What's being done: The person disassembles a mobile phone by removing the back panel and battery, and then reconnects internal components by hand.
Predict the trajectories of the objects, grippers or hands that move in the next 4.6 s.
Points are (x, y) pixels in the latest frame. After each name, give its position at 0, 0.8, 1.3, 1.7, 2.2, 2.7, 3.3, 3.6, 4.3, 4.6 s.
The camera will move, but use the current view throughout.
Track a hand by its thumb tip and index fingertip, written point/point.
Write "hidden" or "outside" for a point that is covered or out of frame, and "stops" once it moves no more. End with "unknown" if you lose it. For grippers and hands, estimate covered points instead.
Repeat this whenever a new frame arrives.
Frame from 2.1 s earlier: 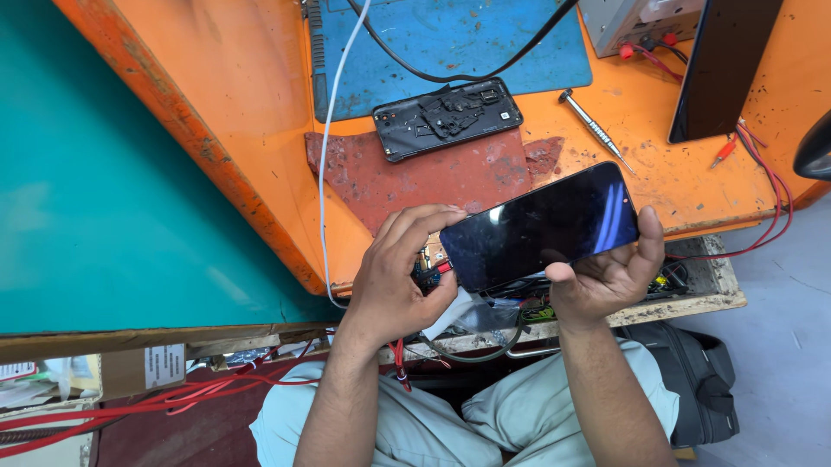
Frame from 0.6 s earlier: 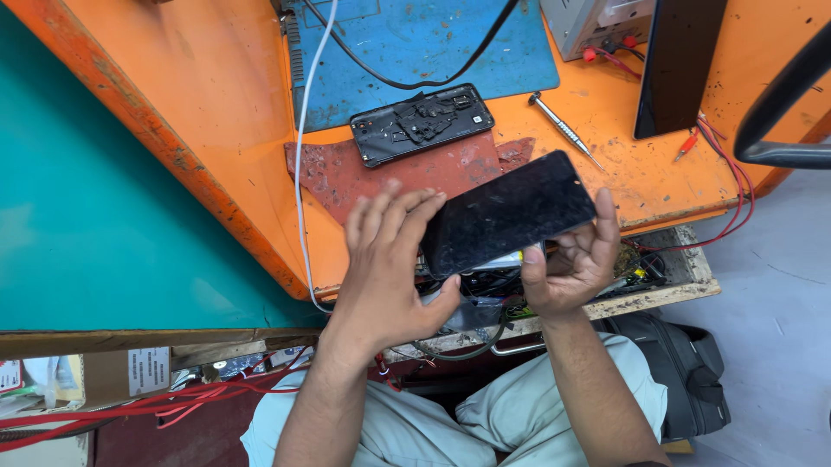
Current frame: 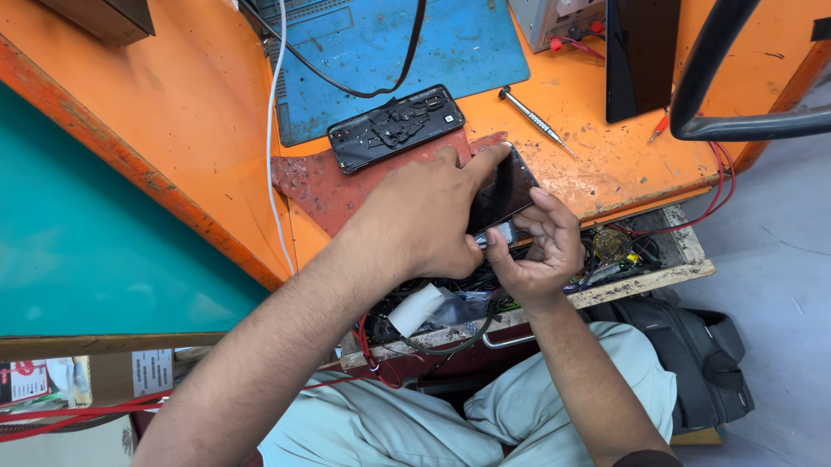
black phone display panel: (478, 205) (478, 205) (461, 178) (398, 178) (415, 181) (431, 191) (437, 188) (443, 188) (441, 189) (459, 214)
opened phone body with battery: (454, 233) (457, 234) (454, 222) (436, 212) stops
left hand: (467, 245)/(494, 137) (467, 232)/(508, 129) (453, 232)/(463, 136) (398, 227)/(390, 127) (424, 242)/(386, 136) (438, 251)/(400, 140) (443, 251)/(420, 140) (421, 255)/(419, 130) (425, 257)/(453, 116) (419, 242)/(454, 125)
right hand: (493, 231)/(538, 193) (494, 232)/(536, 201) (498, 213)/(534, 192) (466, 220)/(483, 202) (391, 272)/(422, 237) (403, 281)/(424, 252) (423, 269)/(426, 248) (418, 263)/(423, 242) (427, 254)/(427, 247) (419, 264)/(477, 192)

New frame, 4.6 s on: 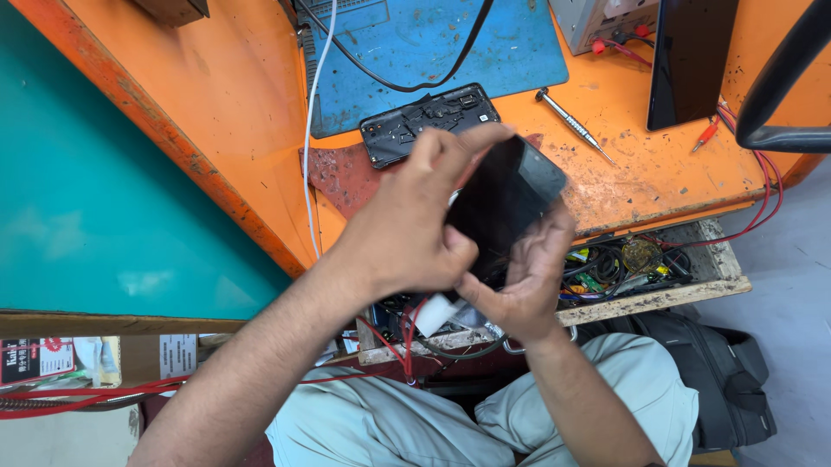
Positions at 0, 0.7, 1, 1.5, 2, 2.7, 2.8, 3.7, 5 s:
left hand: (457, 241)/(507, 121) (492, 309)/(434, 187) (457, 286)/(427, 179) (454, 286)/(429, 179) (456, 283)/(432, 182) (461, 276)/(439, 179) (472, 271)/(465, 171) (541, 256)/(567, 199) (491, 267)/(546, 173)
right hand: (455, 263)/(522, 191) (516, 190)/(548, 139) (553, 225)/(552, 154) (499, 248)/(548, 173) (498, 251)/(539, 176) (496, 255)/(536, 208) (498, 260)/(543, 203) (494, 274)/(566, 205) (504, 255)/(572, 203)

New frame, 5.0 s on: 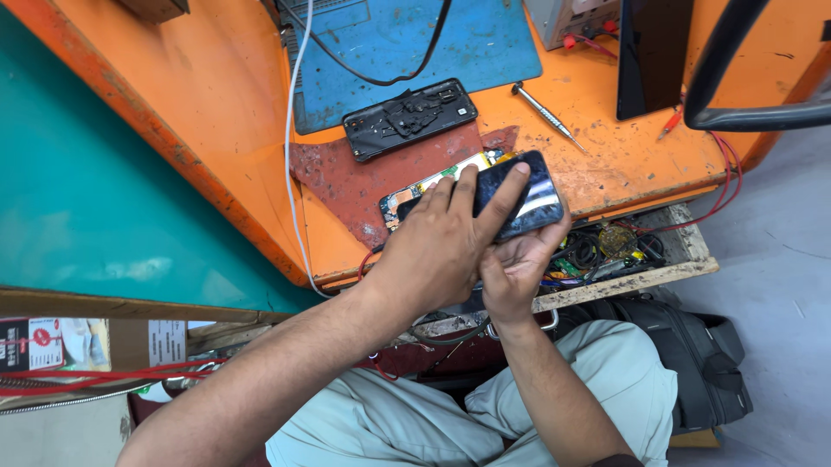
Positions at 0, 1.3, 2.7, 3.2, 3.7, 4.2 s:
black phone display panel: (480, 208) (474, 216) (486, 182) (490, 186) (488, 186) (484, 192)
left hand: (473, 255)/(518, 162) (487, 235)/(533, 161) (488, 220)/(506, 132) (488, 222)/(504, 133) (484, 223)/(494, 127) (391, 259)/(377, 226)
right hand: (484, 242)/(548, 193) (511, 239)/(553, 209) (483, 251)/(521, 201) (480, 252)/(517, 204) (486, 252)/(530, 204) (502, 242)/(521, 212)

